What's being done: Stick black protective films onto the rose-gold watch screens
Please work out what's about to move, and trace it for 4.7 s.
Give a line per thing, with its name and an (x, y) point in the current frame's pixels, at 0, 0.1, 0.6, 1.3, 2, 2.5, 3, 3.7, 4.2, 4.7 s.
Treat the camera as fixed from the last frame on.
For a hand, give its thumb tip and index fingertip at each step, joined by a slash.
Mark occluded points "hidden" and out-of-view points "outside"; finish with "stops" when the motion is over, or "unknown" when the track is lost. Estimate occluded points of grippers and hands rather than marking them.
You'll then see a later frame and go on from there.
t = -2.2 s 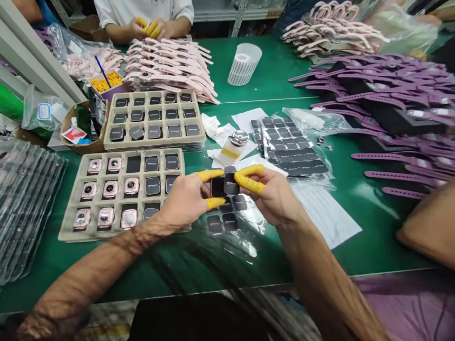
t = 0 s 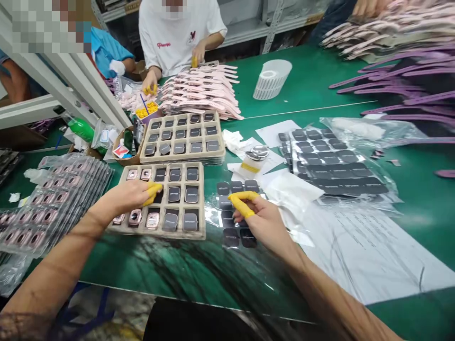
rose-gold smartwatch case: (156, 192) (152, 186) (230, 203) (232, 202) (219, 204) (222, 200) (226, 196) (241, 197) (243, 190) (217, 188)
left hand: (153, 195)/(159, 192) (161, 188)/(165, 182) (239, 201)/(235, 193) (239, 219)/(235, 194) (233, 218)/(233, 199) unknown
right hand: (230, 206)/(230, 201) (233, 201)/(233, 197) (256, 206)/(255, 206) (275, 205)/(277, 204) (225, 198)/(227, 197) (228, 191)/(231, 190) (233, 188)/(235, 189) (254, 234)/(253, 216) (246, 227)/(246, 225) (240, 183)/(243, 183)

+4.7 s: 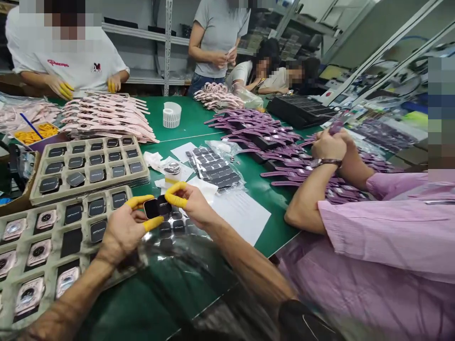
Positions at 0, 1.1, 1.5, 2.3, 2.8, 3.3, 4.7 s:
rose-gold smartwatch case: (151, 208) (161, 218) (162, 217) (75, 241) stops
rose-gold smartwatch case: (68, 281) (68, 281) (68, 281) (65, 290) (102, 226) (162, 206) (157, 217)
black protective film: (164, 205) (162, 217) (162, 217) (75, 241) stops
left hand: (169, 219)/(158, 199) (166, 229)/(165, 210) (173, 228)/(167, 209) (80, 289)/(83, 279) (111, 229)/(111, 215) (172, 219)/(164, 200) (170, 227)/(167, 207)
right hand: (166, 198)/(170, 197) (158, 213)/(167, 209) (159, 211)/(168, 203) (161, 208)/(163, 212) (164, 215)/(161, 206) (193, 216)/(190, 218) (171, 205)/(170, 204)

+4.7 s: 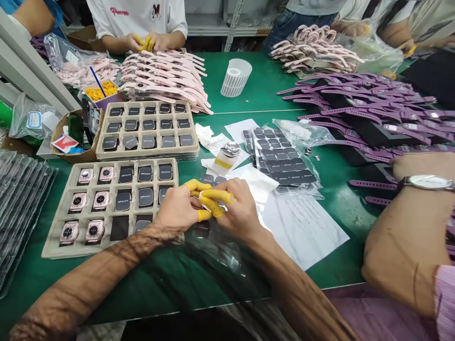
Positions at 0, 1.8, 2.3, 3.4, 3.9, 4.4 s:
rose-gold smartwatch case: (200, 200) (206, 189) (200, 196) (189, 203) (119, 232) (119, 232)
rose-gold smartwatch case: (95, 231) (95, 231) (95, 231) (95, 231) (91, 238) (97, 210)
black protective film: hidden hidden (202, 195) (190, 203) (119, 232) (119, 232)
left hand: (213, 215)/(212, 191) (224, 205)/(209, 182) (203, 210)/(201, 186) (189, 201)/(187, 194) (99, 234)/(103, 227) (103, 206)/(112, 193)
right hand: (219, 191)/(218, 190) (218, 199)/(212, 188) (203, 196)/(208, 189) (213, 183)/(215, 180) (201, 194)/(204, 191) (202, 199)/(201, 191)

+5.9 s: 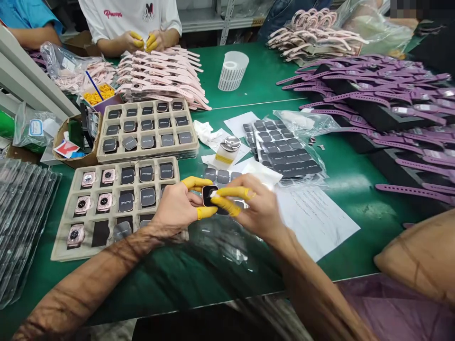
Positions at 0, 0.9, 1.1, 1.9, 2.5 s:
rose-gold smartwatch case: (210, 195) (234, 183) (236, 189) (215, 192) (216, 192)
small white wipe: (214, 194) (288, 231) (313, 244) hidden hidden
left hand: (216, 212)/(212, 187) (254, 197)/(238, 181) (252, 204)/(238, 184) (214, 208)/(219, 186) (217, 208)/(219, 185)
right hand: (209, 194)/(208, 194) (246, 210)/(243, 213) (307, 232)/(303, 230) (216, 192)/(222, 185) (215, 190)/(221, 185)

